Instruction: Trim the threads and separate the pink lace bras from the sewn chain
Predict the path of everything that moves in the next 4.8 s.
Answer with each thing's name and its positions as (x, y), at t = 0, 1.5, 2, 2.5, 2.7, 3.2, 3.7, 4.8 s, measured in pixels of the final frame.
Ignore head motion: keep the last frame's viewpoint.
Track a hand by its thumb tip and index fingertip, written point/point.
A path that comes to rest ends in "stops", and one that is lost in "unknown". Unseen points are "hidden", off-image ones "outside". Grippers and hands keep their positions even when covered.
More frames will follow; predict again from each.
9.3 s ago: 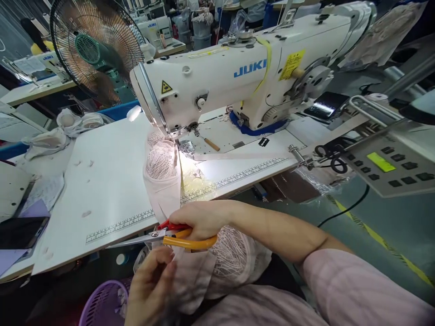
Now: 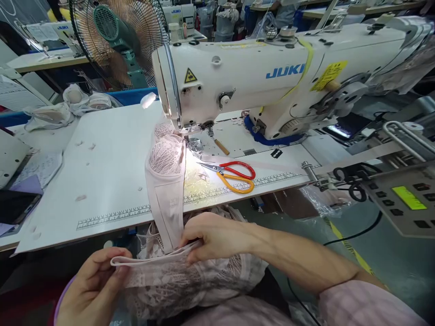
pink lace bra: (167, 281) (166, 306) (168, 302) (166, 299) (165, 295) (167, 283) (160, 288) (157, 288)
right hand: (188, 262)/(180, 257) (202, 288)/(202, 292) (202, 277)/(199, 280) (201, 283)/(200, 281) (197, 270)/(198, 268) (190, 270)/(191, 265) unknown

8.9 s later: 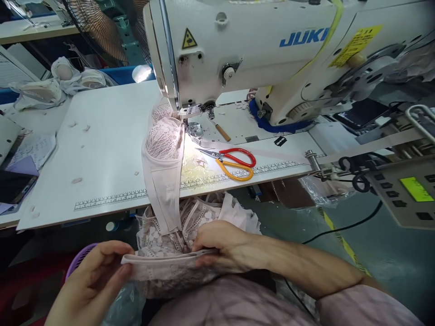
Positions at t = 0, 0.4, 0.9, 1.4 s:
pink lace bra: (170, 273) (175, 264) (177, 266) (175, 272)
left hand: (136, 257)/(128, 251) (146, 233)/(136, 232) (157, 244)/(153, 245) (140, 245)/(133, 255)
right hand: (194, 269)/(195, 264) (199, 246)/(209, 249) (202, 242)/(210, 248) (200, 248)/(197, 251)

